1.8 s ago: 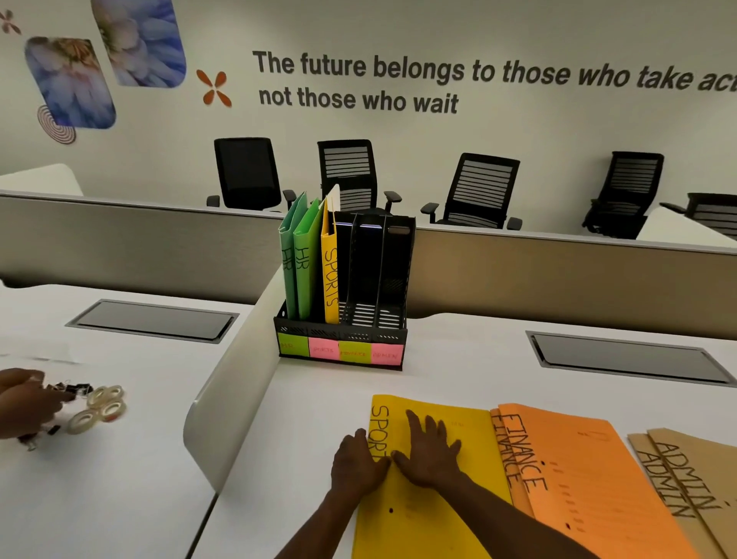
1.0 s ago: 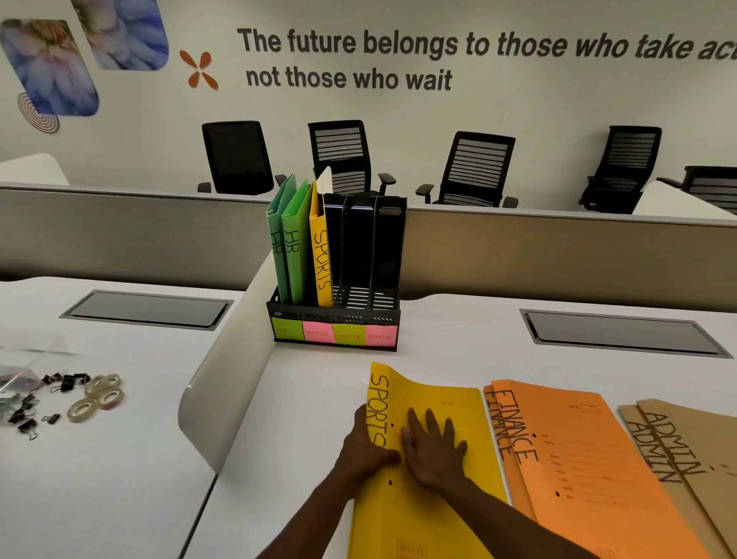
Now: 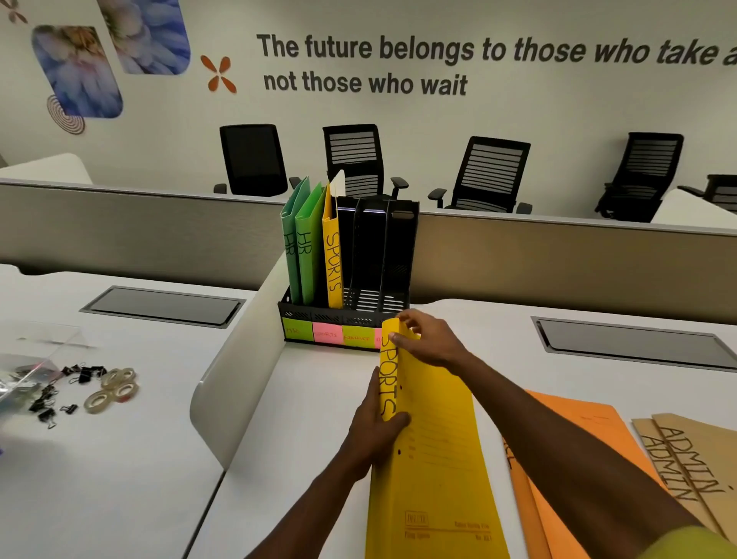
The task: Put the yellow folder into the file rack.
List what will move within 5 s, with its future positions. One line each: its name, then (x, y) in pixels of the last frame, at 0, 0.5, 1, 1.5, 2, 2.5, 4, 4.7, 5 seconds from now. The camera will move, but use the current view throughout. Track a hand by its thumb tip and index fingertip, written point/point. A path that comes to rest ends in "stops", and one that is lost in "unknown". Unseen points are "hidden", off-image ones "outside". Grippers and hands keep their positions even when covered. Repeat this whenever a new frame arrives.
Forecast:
yellow SPORTS folder: (428, 449) (429, 437) (406, 388) (360, 278) (342, 239) (353, 243) (353, 221) (360, 212) (342, 224)
left hand: (410, 413)/(380, 369) (421, 406)/(382, 356) (423, 397)/(363, 333) (374, 309)/(329, 257) (358, 277)/(310, 234) (349, 305)/(330, 259) (338, 269)/(333, 276) (344, 274)/(340, 249) (336, 269)/(329, 237)
right hand: (390, 334)/(399, 318) (389, 319)/(400, 313) (371, 270)/(380, 264) (343, 204)/(355, 175) (324, 184)/(334, 143) (336, 205)/(351, 170) (344, 183)/(367, 153) (357, 187)/(383, 160) (330, 190)/(350, 158)

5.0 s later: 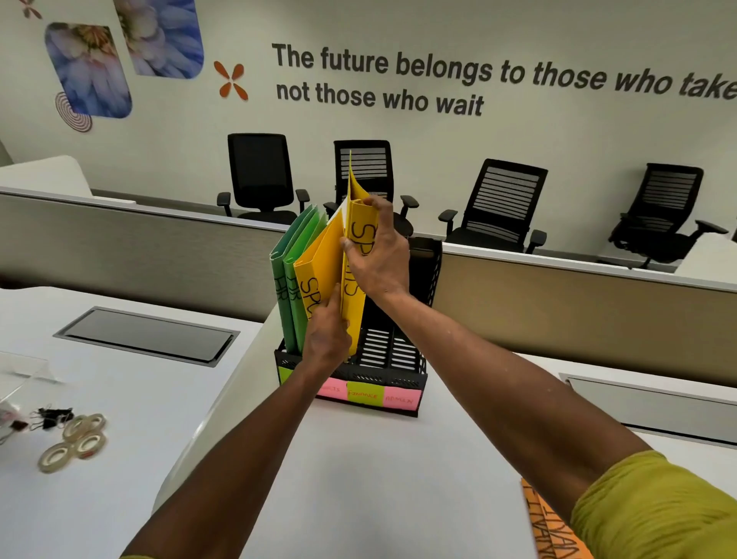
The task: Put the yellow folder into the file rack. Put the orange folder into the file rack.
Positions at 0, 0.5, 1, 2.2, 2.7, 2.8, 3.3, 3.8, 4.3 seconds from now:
yellow SPORTS folder: (356, 271) (349, 273) (343, 294) (340, 282) (336, 291) stops
orange FINANCE folder: (558, 533) (558, 533) (558, 533) (558, 533) (558, 533) (558, 533) (558, 533) outside outside
left hand: (345, 322)/(338, 284) (328, 319)/(334, 285) (334, 327)/(320, 279) (340, 365)/(346, 302) (438, 424)/(439, 351) (460, 437)/(459, 362) outside/(543, 464) outside outside
right hand: (346, 237)/(372, 201) (338, 243)/(363, 208) (332, 276)/(347, 252) (378, 353)/(383, 307) (465, 403)/(470, 359) (487, 419)/(492, 375) (596, 552)/(611, 499) outside outside

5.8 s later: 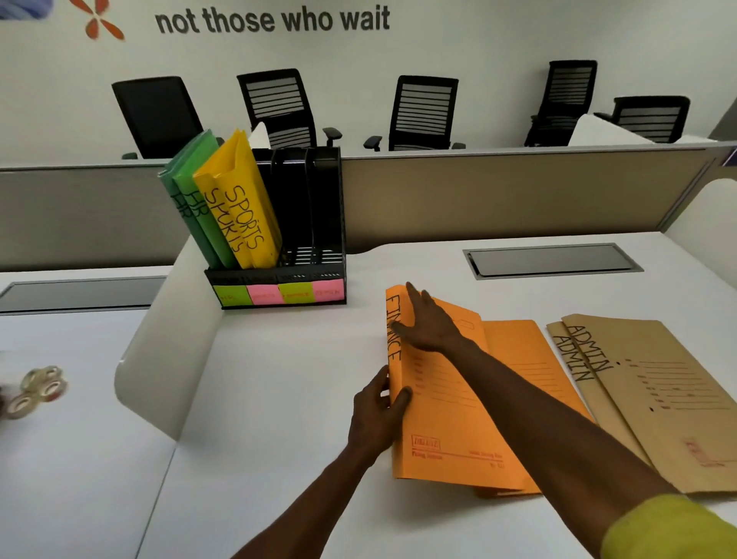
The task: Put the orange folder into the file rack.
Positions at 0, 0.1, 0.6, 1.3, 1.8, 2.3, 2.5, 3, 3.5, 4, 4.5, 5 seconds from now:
orange FINANCE folder: (449, 394) (435, 389) (358, 330) (282, 259) (255, 190) (253, 139) (252, 143) (259, 171) (285, 170) (274, 177) (274, 198) (277, 201)
left hand: (411, 383)/(403, 364) (397, 379)/(391, 356) (360, 347)/(332, 313) (324, 303)/(284, 269) (302, 246)/(266, 207) (279, 213)/(247, 172) (275, 218)/(246, 175) (269, 233)/(256, 203) (276, 246)/(275, 229) (274, 244)/(277, 238) (272, 243)/(276, 238) (267, 244)/(272, 243)
right hand: (390, 323)/(411, 284) (379, 312)/(401, 275) (331, 254)/(352, 228) (260, 186)/(272, 161) (242, 114)/(247, 81) (237, 96)/(248, 71) (230, 118)/(242, 97) (229, 146)/(241, 127) (279, 133)/(289, 120) (257, 153)/(267, 142) (250, 178)/(259, 161) (263, 216)/(267, 157)

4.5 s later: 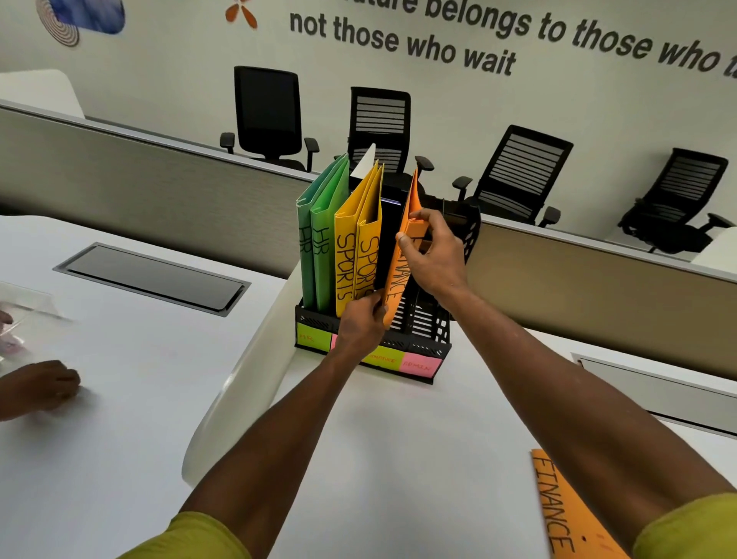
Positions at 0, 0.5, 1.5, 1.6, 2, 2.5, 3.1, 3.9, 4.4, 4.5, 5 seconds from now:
orange FINANCE folder: (576, 519) (576, 519) (576, 519) (576, 519) (576, 519) (576, 519) outside outside outside outside (562, 499)
left hand: (385, 303)/(388, 297) (379, 304)/(383, 303) (448, 326)/(434, 303) (470, 333)/(455, 308) (563, 380)/(543, 349) (604, 508)/(570, 472) outside/(565, 550) outside/(567, 544) outside/(565, 526) outside/(583, 523) (656, 556)/(607, 482)
right hand: (398, 236)/(411, 218) (392, 279)/(422, 215) (470, 347)/(503, 282) (489, 355)/(524, 291) (570, 407)/(609, 344) (640, 508)/(685, 452) outside/(629, 555) outside/(626, 551) (622, 540)/(633, 496) (628, 503)/(637, 464) (624, 411)/(628, 382)

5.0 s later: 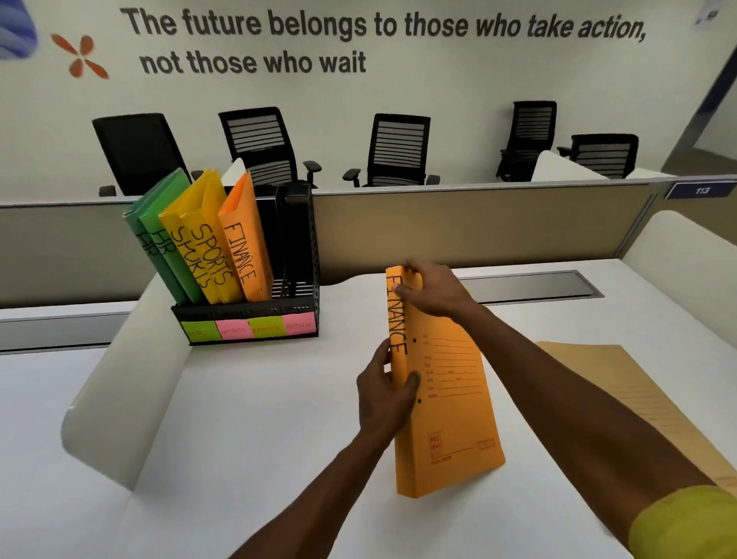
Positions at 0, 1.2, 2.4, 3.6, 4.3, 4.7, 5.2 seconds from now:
orange FINANCE folder: (438, 386) (340, 326) (254, 255) (245, 207) (264, 236) stops
left hand: (422, 367)/(394, 337) (343, 346)/(306, 312) (234, 291)/(217, 259) (253, 260)/(247, 250) (241, 265)/(247, 267) (255, 270)/(235, 244) (270, 294)/(245, 264)
right hand: (393, 286)/(400, 268) (302, 242)/(305, 235) (223, 153)/(223, 149) (213, 187)/(214, 185) (250, 231)/(237, 198) (255, 252)/(247, 199) (282, 305)/(287, 252)

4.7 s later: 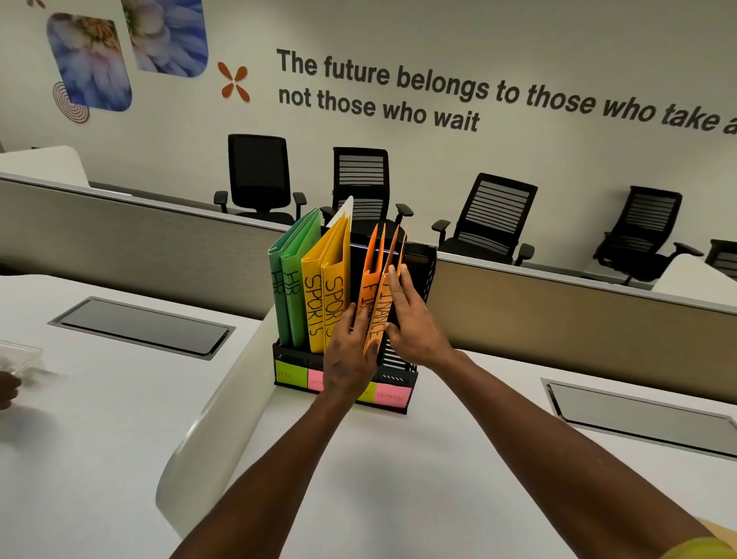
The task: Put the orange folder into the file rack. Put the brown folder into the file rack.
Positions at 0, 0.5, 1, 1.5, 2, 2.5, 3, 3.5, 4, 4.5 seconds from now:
brown ADMIN folder: (720, 533) (720, 533) (720, 533) (720, 533) (720, 533) (720, 533) outside outside outside outside
left hand: (376, 338)/(362, 304) (388, 371)/(370, 331) (448, 424)/(429, 373) (568, 498)/(553, 426) outside/(676, 502) outside outside outside outside/(594, 557) outside/(515, 506)
right hand: (384, 321)/(394, 266) (398, 388)/(417, 330) (457, 447)/(486, 392) (572, 510)/(617, 459) outside outside outside outside (586, 509)/(585, 464) (509, 429)/(519, 407)

